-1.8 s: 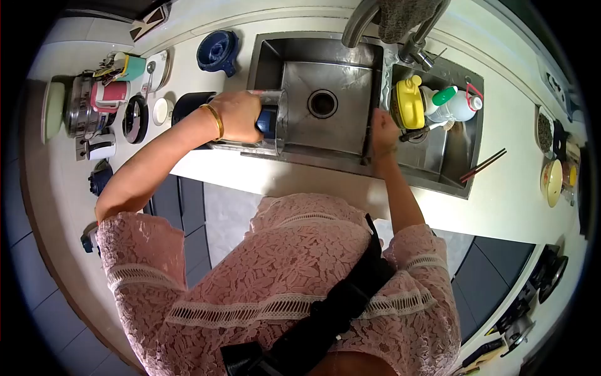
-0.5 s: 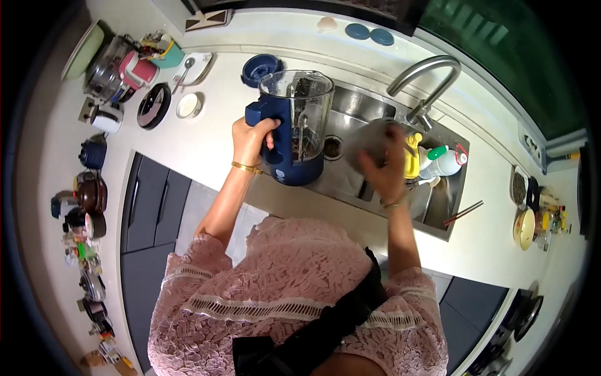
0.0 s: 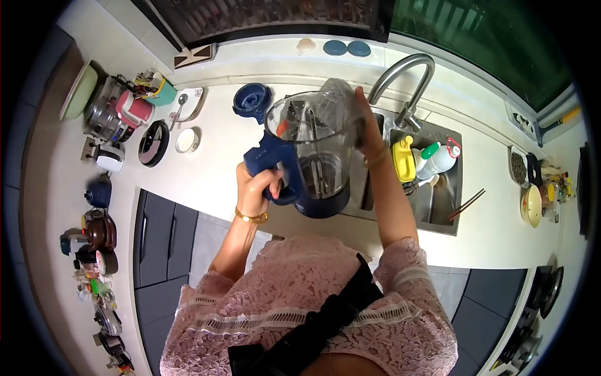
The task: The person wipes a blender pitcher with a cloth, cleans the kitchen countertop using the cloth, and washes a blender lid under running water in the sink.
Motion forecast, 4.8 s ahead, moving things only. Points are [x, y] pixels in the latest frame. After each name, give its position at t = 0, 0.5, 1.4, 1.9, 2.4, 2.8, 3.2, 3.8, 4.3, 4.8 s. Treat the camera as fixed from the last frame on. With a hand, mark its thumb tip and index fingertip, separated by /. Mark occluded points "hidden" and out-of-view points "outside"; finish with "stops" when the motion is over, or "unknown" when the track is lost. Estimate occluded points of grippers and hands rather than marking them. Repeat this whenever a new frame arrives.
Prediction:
glass blender pitcher with blue handle: [308, 155] [308, 157] [299, 176] [272, 127] [279, 145] [261, 155] [225, 165] [151, 218] [148, 225] [164, 200]
gray cleaning cloth: [338, 108] [324, 129] [331, 143] [278, 129] [312, 151] [298, 175] [285, 199] [258, 203] [236, 196] [253, 141]
left hand: [276, 173]/[276, 180] [241, 187]/[243, 184] [246, 189]/[248, 191] [244, 157]/[253, 162] [244, 172]/[249, 166] [178, 194]/[188, 199] [175, 217]/[186, 223] [138, 250]/[147, 255] [145, 260]/[148, 260] [115, 260]/[126, 266]
right hand: [356, 101]/[340, 93] [325, 112]/[307, 113] [324, 154]/[323, 143] [266, 176]/[261, 145] [316, 142]/[314, 131] [311, 145]/[294, 144] [284, 192]/[269, 189] [236, 233]/[240, 210] [214, 237]/[223, 208] [218, 144]/[207, 149]

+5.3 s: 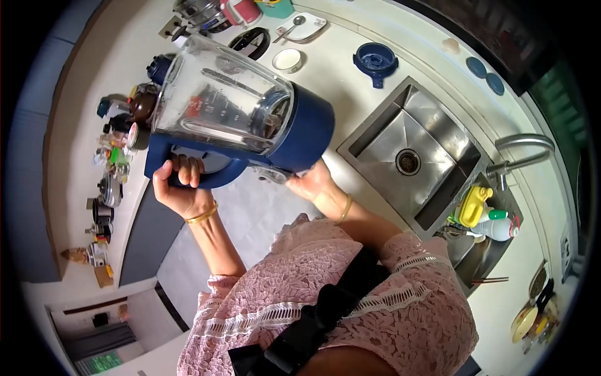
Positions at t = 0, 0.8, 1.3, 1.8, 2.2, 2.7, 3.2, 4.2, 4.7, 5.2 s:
glass blender pitcher with blue handle: [239, 113] [195, 138] [204, 109] [205, 82] [184, 76] [148, 89] [157, 76] [173, 67] [179, 60] [179, 60]
gray cleaning cloth: [274, 174] [302, 128] [283, 103] [249, 95] [211, 72] [203, 71] [198, 70] [192, 80] [186, 91] [177, 74]
left hand: [164, 164]/[174, 174] [166, 159]/[170, 162] [180, 123]/[179, 126] [177, 101]/[174, 102] [149, 97]/[152, 98] [123, 108]/[126, 107] [143, 81]/[142, 82] [163, 74]/[162, 77] [163, 79]/[162, 75] [159, 53]/[159, 53]
right hand: [296, 144]/[282, 140] [295, 140]/[299, 134] [273, 120]/[276, 110] [252, 87]/[251, 87] [202, 59]/[197, 65] [173, 96]/[166, 103] [197, 64]/[198, 67] [190, 91]/[189, 88] [184, 89]/[188, 83] [177, 71]/[180, 67]

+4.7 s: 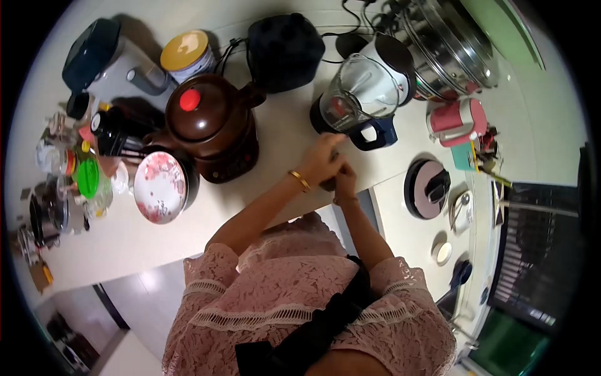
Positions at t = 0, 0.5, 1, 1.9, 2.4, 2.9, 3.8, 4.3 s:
glass blender pitcher with blue handle: [355, 99] [355, 99] [350, 106] [343, 103] [338, 103] [338, 103] [335, 107] [335, 107]
gray cleaning cloth: [331, 174] [355, 151] [370, 138] [392, 92] [317, 93] [339, 176] [399, 232] [417, 302]
left hand: [344, 156]/[343, 136] [357, 56]/[347, 45] [336, 95]/[325, 91] [324, 104]/[313, 93] [289, 89]/[283, 94] [317, 92]/[311, 83] [307, 83]/[291, 79] [409, 204]/[411, 198]
right hand: [331, 167]/[336, 155] [362, 146]/[364, 136] [379, 130]/[376, 118] [391, 99]/[388, 87] [321, 107]/[310, 104] [340, 176]/[336, 165] [385, 236]/[393, 228] [411, 298]/[417, 297]

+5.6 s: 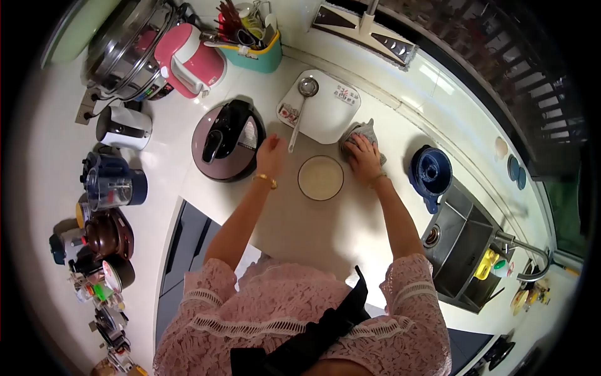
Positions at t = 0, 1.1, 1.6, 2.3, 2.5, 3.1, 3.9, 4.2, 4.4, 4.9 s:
gray cleaning cloth: [360, 139] [356, 126] [364, 105] [361, 123] [351, 114] [357, 206] [410, 250] [422, 285] [451, 294] [372, 284]
white square patterned plate: [318, 106] [318, 106] [318, 106] [308, 89] stops
left hand: [284, 139]/[278, 136] [308, 178]/[289, 152] [315, 196]/[303, 164] [276, 91]/[284, 100] [275, 92]/[282, 101] [309, 172]/[305, 150] [344, 236]/[345, 225] [391, 276]/[389, 264] [389, 283]/[388, 272] [337, 312]/[336, 301]
right hand: [352, 159]/[348, 145] [330, 140]/[341, 120] [350, 114]/[356, 100] [348, 138]/[349, 123] [338, 131]/[336, 117] [334, 221]/[338, 206] [398, 257]/[401, 252] [408, 293]/[415, 285] [446, 298]/[450, 293] [359, 298]/[360, 290]

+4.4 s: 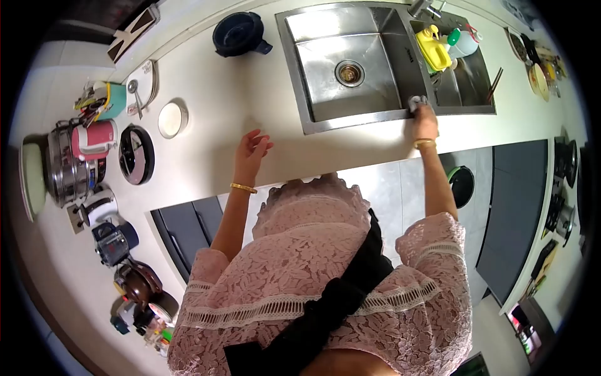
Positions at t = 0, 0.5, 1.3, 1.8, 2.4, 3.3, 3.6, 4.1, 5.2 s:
gray cleaning cloth: [418, 104] [281, 157] [419, 67] [392, 2] [317, 1] [269, 108] [267, 100] [210, 45] [425, 59]
dark blue blender lid: [239, 34] [239, 34] [239, 34] [239, 34] [236, 36] [193, 78] [190, 99] [188, 90] [360, 45]
left hand: [263, 139]/[260, 131] [250, 204]/[246, 196] [315, 146]/[311, 141] [330, 110]/[326, 109] [258, 45]/[266, 46] [197, 109]/[209, 99] [200, 134]/[209, 121] [188, 127]/[200, 114] [375, 82]/[378, 74]
right hand: [417, 113]/[417, 105] [286, 179]/[275, 170] [417, 78]/[418, 62] [383, 4]/outside [308, 15]/outside [268, 88]/[257, 84] [278, 123]/[259, 115] [206, 66]/[197, 63] [431, 65]/[424, 57]

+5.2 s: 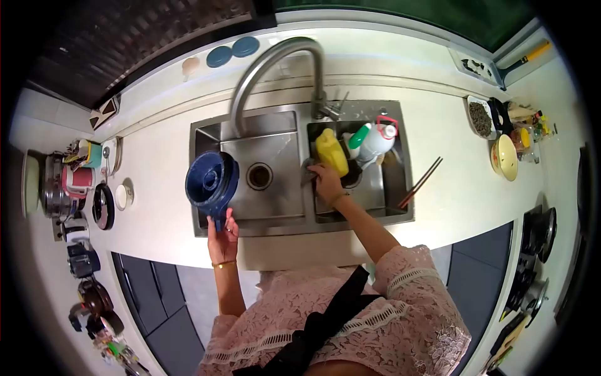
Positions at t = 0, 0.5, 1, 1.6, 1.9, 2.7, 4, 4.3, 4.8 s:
gray cleaning cloth: [311, 171] [408, 105] [331, 101] [378, 108] [340, 107] [267, 153] [267, 158] [237, 181] [235, 168]
dark blue blender lid: [211, 180] [252, 172] [253, 170] [248, 170] [247, 164] [244, 161] [235, 175] [227, 167] [231, 175]
left hand: [209, 219]/[219, 209] [249, 208]/[260, 199] [253, 206]/[263, 199] [254, 206]/[258, 198] [257, 196]/[257, 186] [256, 179]/[251, 174] [242, 188]/[217, 172] [215, 166]/[215, 170] [214, 175]/[222, 178]
right hand: [318, 176]/[310, 169] [417, 102]/[413, 91] [326, 107]/[313, 103] [383, 98]/[373, 95] [341, 95]/[327, 95] [271, 138]/[266, 132] [258, 144]/[265, 151] [234, 187]/[234, 179] [233, 174]/[227, 160]

